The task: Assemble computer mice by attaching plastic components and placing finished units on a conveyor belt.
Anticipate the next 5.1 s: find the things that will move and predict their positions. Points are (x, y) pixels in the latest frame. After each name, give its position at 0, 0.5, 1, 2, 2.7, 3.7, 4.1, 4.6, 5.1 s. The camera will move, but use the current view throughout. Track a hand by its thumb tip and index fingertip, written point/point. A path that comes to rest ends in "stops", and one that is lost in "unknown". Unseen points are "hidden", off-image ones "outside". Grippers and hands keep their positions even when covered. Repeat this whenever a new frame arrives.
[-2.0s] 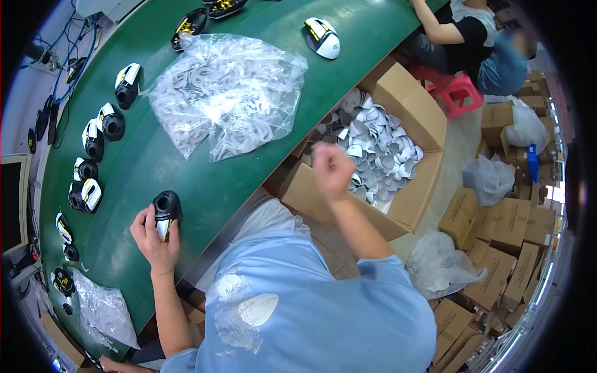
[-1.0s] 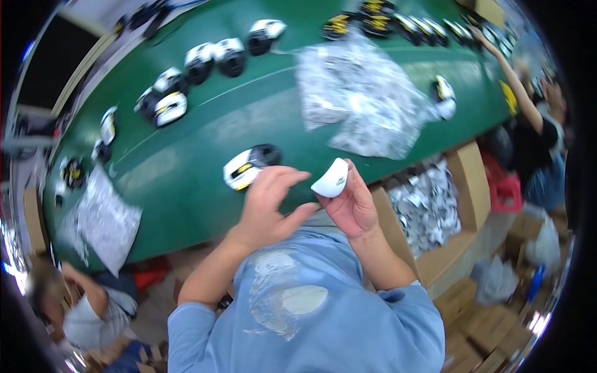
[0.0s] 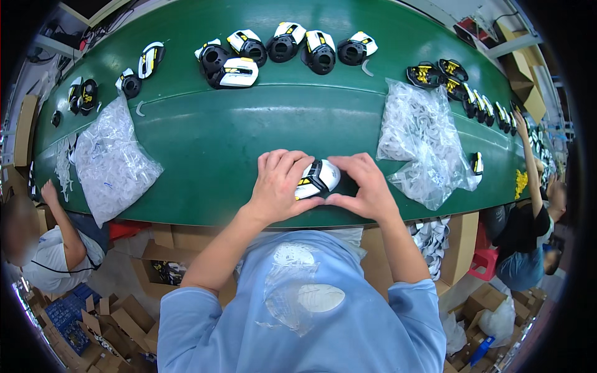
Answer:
black, white and yellow mouse shell: (315, 179) (314, 182) (309, 181) (310, 181) (312, 185) (309, 189) (307, 182) (363, 42) (360, 38)
white curved palm cover: (331, 174) (330, 180) (325, 180) (323, 184) (324, 185) (321, 181) (319, 180) (374, 33) (350, 27)
black, white and yellow mouse shell: (357, 48) (357, 48) (357, 48) (357, 48) (357, 48) (357, 48) (357, 48) (357, 48) (300, 56)
small clear curved plastic strip: (366, 69) (366, 69) (366, 69) (366, 69) (366, 69) (366, 69) (366, 69) (366, 69) (351, 106)
left hand: (320, 197)/(311, 160) (313, 196)/(312, 161) (314, 197)/(313, 161) (318, 195)/(316, 161) (321, 200)/(316, 164) (319, 194)/(317, 165) (315, 194)/(311, 161) (351, 40)/(329, 10) (311, 71)/(291, 38)
right hand: (330, 193)/(333, 157) (327, 195)/(326, 165) (329, 192)/(326, 169) (323, 190)/(323, 166) (334, 194)/(330, 178) (268, 151)/(271, 117) (375, 187)/(397, 98) (362, 185)/(363, 176) (319, 65)/(325, 63)

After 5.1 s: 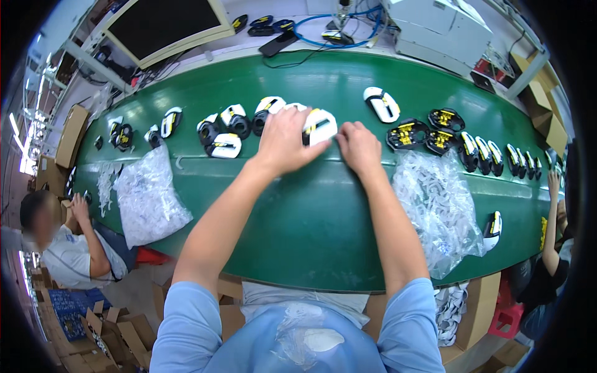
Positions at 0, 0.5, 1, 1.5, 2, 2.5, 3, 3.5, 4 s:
black, white and yellow mouse shell: (317, 128) (294, 216) (307, 227) (306, 229) (302, 230) (303, 233) (307, 235) (299, 234) (296, 230)
small clear curved plastic strip: (336, 187) (330, 230) (309, 237) (305, 239) (305, 240) hidden hidden hidden hidden
left hand: (325, 144)/(309, 111) (306, 234)/(280, 198) (307, 240)/(315, 207) (307, 236)/(313, 207) (309, 243)/(305, 210) (313, 238)/(296, 216) (313, 237)/(300, 215) (304, 236)/(290, 216) (300, 233)/(292, 214)
right hand: (337, 135)/(343, 133) (339, 225)/(338, 219) (324, 231)/(322, 225) (321, 239)/(314, 231) (319, 237)/(316, 228) (325, 242)/(321, 233) (338, 303)/(336, 298) (434, 197)/(438, 190) (436, 182)/(439, 175)

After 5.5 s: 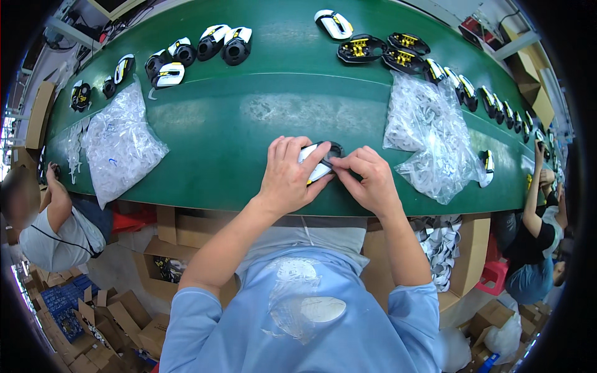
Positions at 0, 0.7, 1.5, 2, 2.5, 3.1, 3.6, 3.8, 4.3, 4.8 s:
black, white and yellow mouse shell: (320, 160) (323, 166) (289, 161) (304, 163) (314, 166) stops
white curved palm cover: hidden hidden (416, 254) (436, 267) (359, 220) (328, 197) (330, 204) (348, 206) (349, 221) (341, 219)
left hand: (325, 175)/(326, 142) (320, 177)/(327, 145) (289, 168)/(291, 134) (300, 172)/(306, 139) (350, 232)/(346, 217) (319, 215)/(314, 213) (321, 219)/(320, 213) (322, 215)/(326, 209) (345, 240)/(335, 230) (329, 243)/(329, 235)
right hand: (339, 167)/(336, 160) (335, 189)/(328, 172) (413, 252)/(417, 249) (436, 271)/(442, 265) (354, 223)/(346, 214) (349, 208)/(345, 180) (339, 211)/(345, 178) (340, 211)/(349, 182) (356, 213)/(351, 186) (331, 239)/(335, 197)

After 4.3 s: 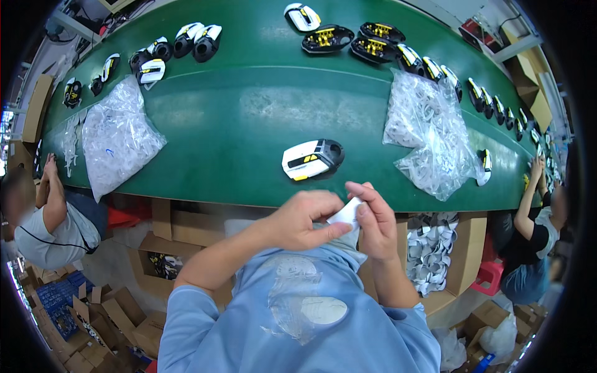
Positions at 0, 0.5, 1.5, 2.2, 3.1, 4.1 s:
black, white and yellow mouse shell: (312, 159) (312, 159) (318, 165) (326, 167) hidden (301, 138)
white curved palm cover: (347, 214) (339, 212) (337, 161) (343, 167) hidden (317, 134)
left hand: (344, 233)/(333, 223) (327, 236)/(327, 228) (319, 181)/(315, 144) (330, 184)/(321, 150) (354, 158)/(341, 131) (312, 147)/(304, 114)
right hand: (355, 206)/(349, 179) (329, 232)/(333, 190) (339, 175)/(327, 146) (353, 173)/(345, 158) (351, 146)/(352, 130) (366, 221)/(369, 198)

